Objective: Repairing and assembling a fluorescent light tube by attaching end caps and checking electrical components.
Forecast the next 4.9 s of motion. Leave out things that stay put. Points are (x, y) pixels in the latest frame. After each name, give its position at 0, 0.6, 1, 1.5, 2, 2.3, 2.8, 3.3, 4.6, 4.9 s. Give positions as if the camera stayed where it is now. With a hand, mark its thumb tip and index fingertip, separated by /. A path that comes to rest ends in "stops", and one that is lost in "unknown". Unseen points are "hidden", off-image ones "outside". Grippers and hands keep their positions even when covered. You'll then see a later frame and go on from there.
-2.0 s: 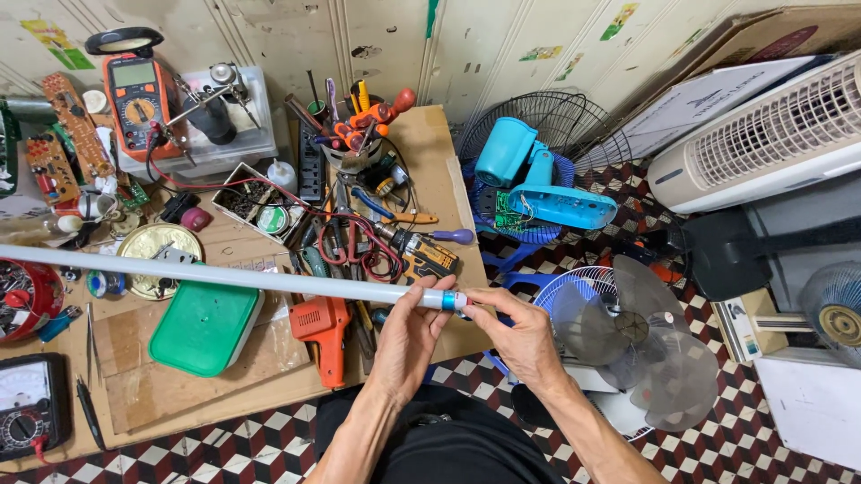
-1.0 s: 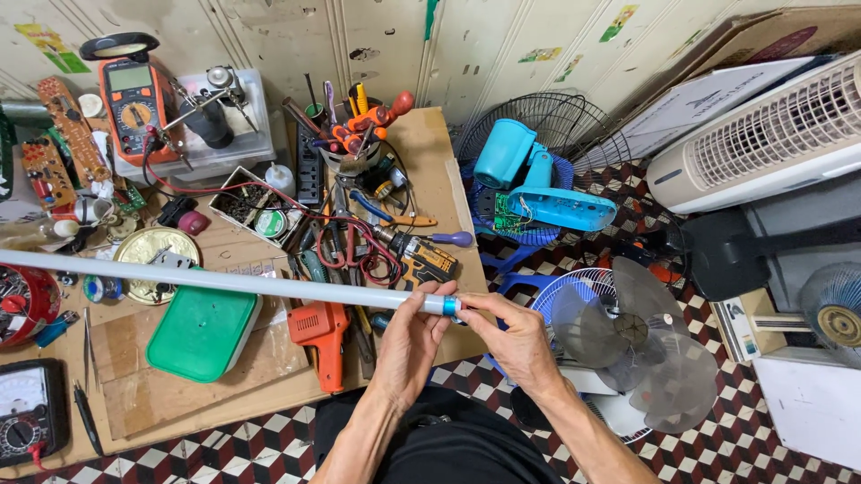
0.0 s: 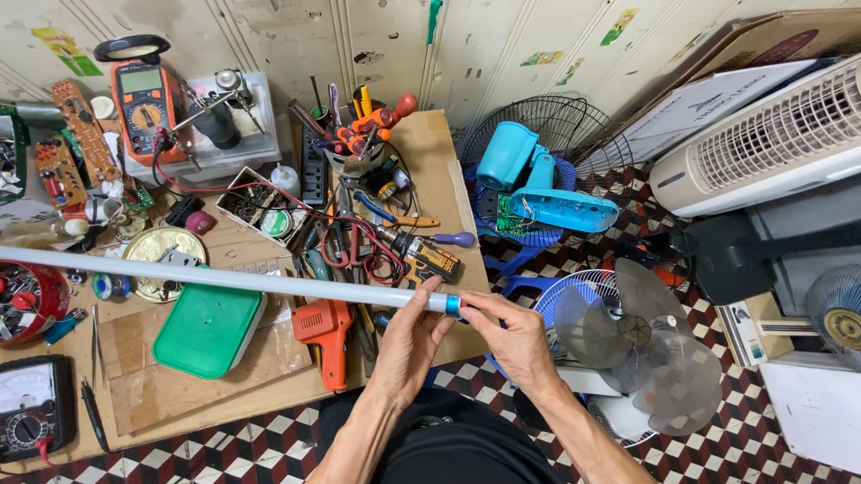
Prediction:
white fluorescent light tube: (229, 280) (235, 280) (242, 280) (246, 278) (248, 277) (249, 277) (253, 275) stops
blue metal end cap: (465, 309) (468, 313) (474, 311) (476, 311) (474, 313) (473, 314) (480, 309) (480, 301) stops
left hand: (419, 292)/(440, 279) (419, 291)/(441, 280) (420, 292)/(436, 277) (420, 291)/(434, 275) (433, 293)/(435, 271) (435, 292)/(437, 270) (438, 292)/(439, 268) (438, 292)/(438, 269) (445, 294)/(445, 272) (445, 298)/(446, 274)
right hand: (466, 315)/(462, 295) (478, 319)/(478, 290) (476, 324)/(474, 300) (478, 322)/(474, 299) (486, 314)/(474, 301) (492, 307)/(474, 303) (495, 300)/(479, 311) (492, 290)/(481, 300) (492, 302)/(485, 289) (490, 305)/(484, 291)

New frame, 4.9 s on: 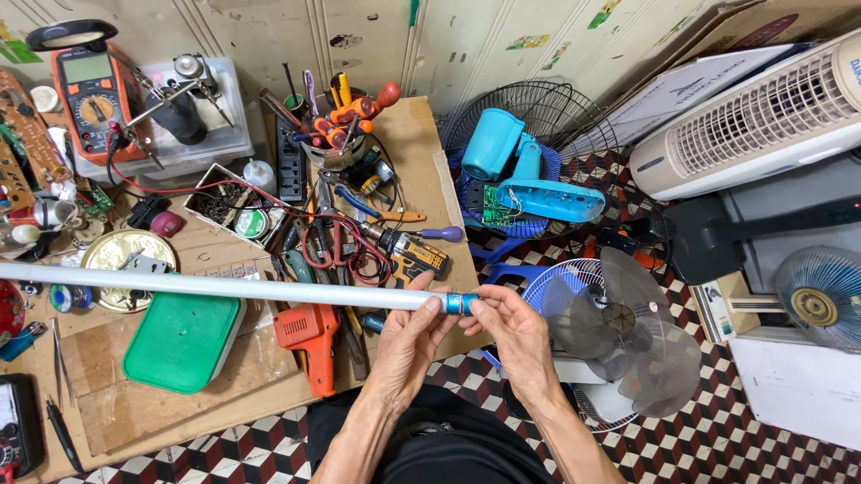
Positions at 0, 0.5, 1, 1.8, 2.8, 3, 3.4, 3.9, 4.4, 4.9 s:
white fluorescent light tube: (229, 286) (222, 289) (175, 301) (151, 286) (329, 282) (351, 288) (365, 282) (321, 298) (232, 432) outside
blue metal end cap: (470, 304) (468, 304) (473, 308) (513, 260) (559, 153) (534, 137) (480, 111) (382, 77) (197, 56) (32, 328)
left hand: (431, 302)/(431, 275) (433, 303)/(430, 273) (409, 307)/(420, 281) (151, 273)/(170, 264) (217, 352)/(231, 347) unknown
right hand: (477, 307)/(470, 292) (474, 312)/(471, 292) (449, 311)/(443, 302) (508, 259)/(499, 246) (410, 222)/(390, 234) (418, 212)/(402, 231) (398, 215)/(384, 227) (318, 242)/(313, 271) (187, 354)/(218, 366) outside

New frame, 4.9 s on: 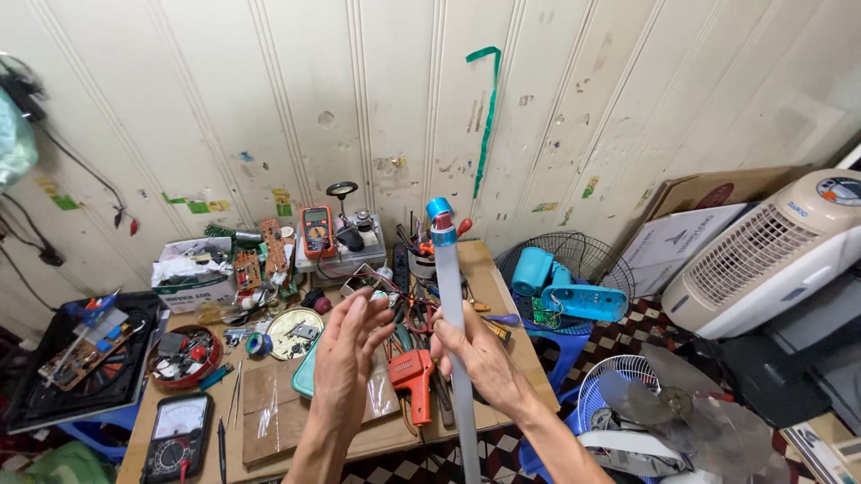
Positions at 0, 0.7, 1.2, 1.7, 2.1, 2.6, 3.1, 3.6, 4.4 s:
white fluorescent light tube: (457, 360) (400, 353) (361, 342) (366, 351) (369, 356) (361, 360) (362, 361) (363, 366) (359, 375)
blue metal end cap: (439, 208) (340, 253) (313, 247) (328, 255) (335, 256) (336, 264) (335, 267) (339, 274) (336, 283)
left hand: (355, 302)/(369, 297) (317, 252)/(350, 243) (302, 247)/(318, 243) (314, 250)/(337, 249) (323, 258)/(340, 253) (325, 264)/(340, 258) (320, 265)/(340, 262) (328, 275)/(344, 271) (324, 284)/(339, 282)
right hand: (441, 324)/(434, 327) (381, 348)/(369, 343) (348, 316)/(342, 332) (368, 320)/(353, 335) (373, 326)/(354, 340) (363, 331)/(346, 346) (369, 336)/(347, 352) (371, 341)/(350, 355) (367, 347)/(347, 361)

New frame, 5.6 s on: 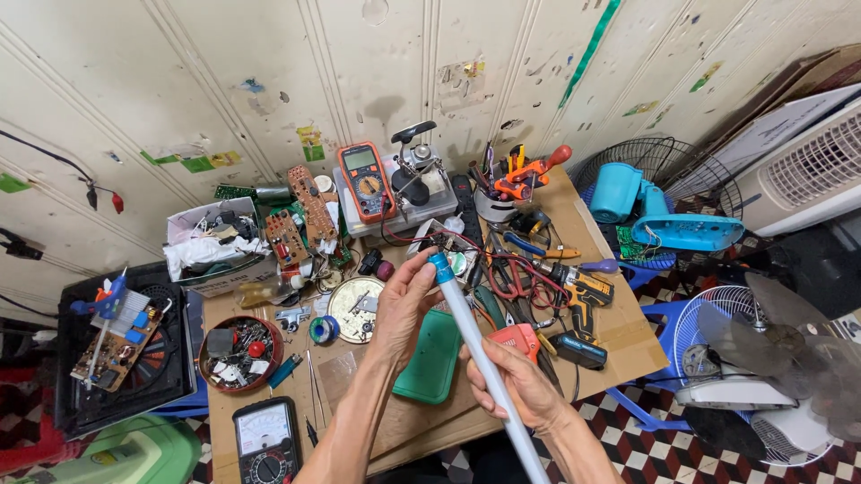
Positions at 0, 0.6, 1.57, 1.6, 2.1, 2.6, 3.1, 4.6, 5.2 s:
white fluorescent light tube: (492, 376) (489, 375) (499, 378) (499, 378) (512, 377) (507, 364) (516, 363) (548, 363) (588, 369)
blue metal end cap: (437, 259) (436, 264) (444, 262) (445, 262) (461, 253) (463, 248) (476, 245) (516, 231) (580, 230)
left hand: (428, 268)/(436, 252) (430, 274)/(436, 255) (436, 271)/(447, 251) (437, 270)/(448, 253) (452, 262)/(467, 244) (453, 257)/(470, 236) (469, 254)/(478, 231) (507, 239)/(511, 223) (568, 240)/(574, 215)
right hand: (492, 339)/(466, 357) (491, 344)/(467, 358) (495, 348)/(470, 353) (495, 348)/(470, 352) (497, 344)/(481, 344) (496, 344)/(485, 330) (505, 342)/(492, 329) (547, 325)/(518, 327) (593, 328)/(558, 319)

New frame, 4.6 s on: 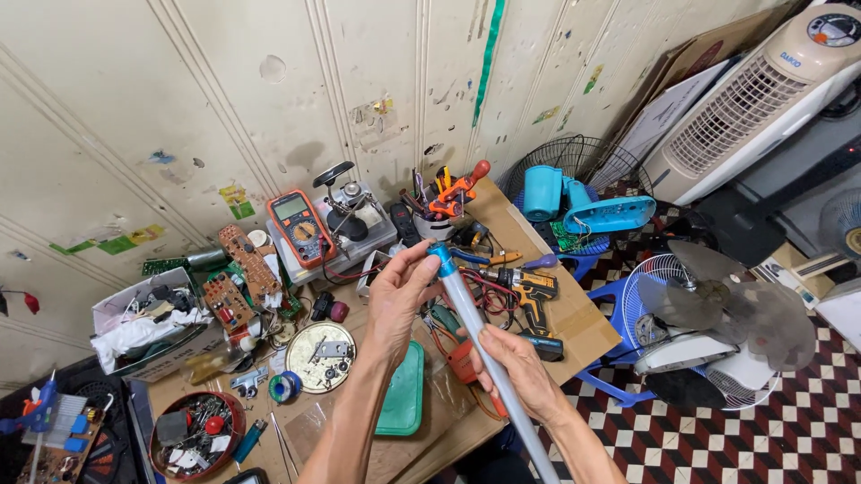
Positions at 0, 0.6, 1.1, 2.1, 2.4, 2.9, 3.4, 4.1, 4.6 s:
white fluorescent light tube: (495, 370) (531, 367) (570, 386) (565, 434) (565, 436) (559, 438) (566, 438) (571, 426) (603, 414)
blue metal end cap: (439, 251) (491, 240) (528, 251) (503, 302) (504, 305) (497, 307) (507, 303) (523, 285) (595, 259)
left hand: (430, 262)/(434, 245) (481, 251)/(484, 228) (521, 265)/(521, 240) (497, 316)/(495, 292) (496, 319)/(496, 292) (490, 323)/(491, 296) (499, 318)/(498, 290) (515, 305)/(513, 278) (595, 282)/(589, 250)
right hand: (486, 334)/(463, 342) (526, 327)/(496, 325) (568, 343)/(530, 343) (551, 386)/(528, 398) (555, 388)/(528, 399) (552, 394)/(528, 403) (559, 387)/(531, 398) (570, 378)/(542, 389) (608, 361)/(571, 361)

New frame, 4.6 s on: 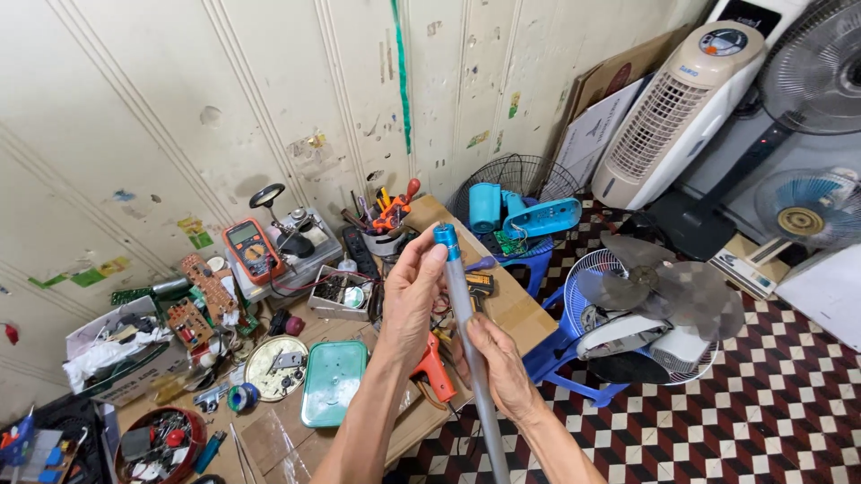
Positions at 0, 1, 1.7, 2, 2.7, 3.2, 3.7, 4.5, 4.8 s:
white fluorescent light tube: (476, 368) (525, 368) (488, 364) (475, 391) (441, 400) (392, 387) (355, 348) (339, 342) (347, 340)
blue metal end cap: (444, 235) (508, 213) (481, 157) (521, 212) (519, 292) (477, 281) (447, 254) (456, 249) (467, 252)
left hand: (438, 251)/(445, 231) (495, 290)/(484, 255) (505, 410)/(503, 400) (482, 427)/(470, 395) (421, 457)/(404, 410) (367, 442)/(353, 395) (327, 386)/(320, 343) (344, 352)/(335, 324) (355, 348)/(345, 319)
right hand: (475, 322)/(454, 329) (529, 316)/(504, 317) (493, 304)/(471, 302) (499, 350)/(474, 340) (547, 275)/(510, 272) (492, 281)/(474, 269) (452, 261)/(445, 248) (459, 252)/(453, 247) (471, 255)/(466, 250)

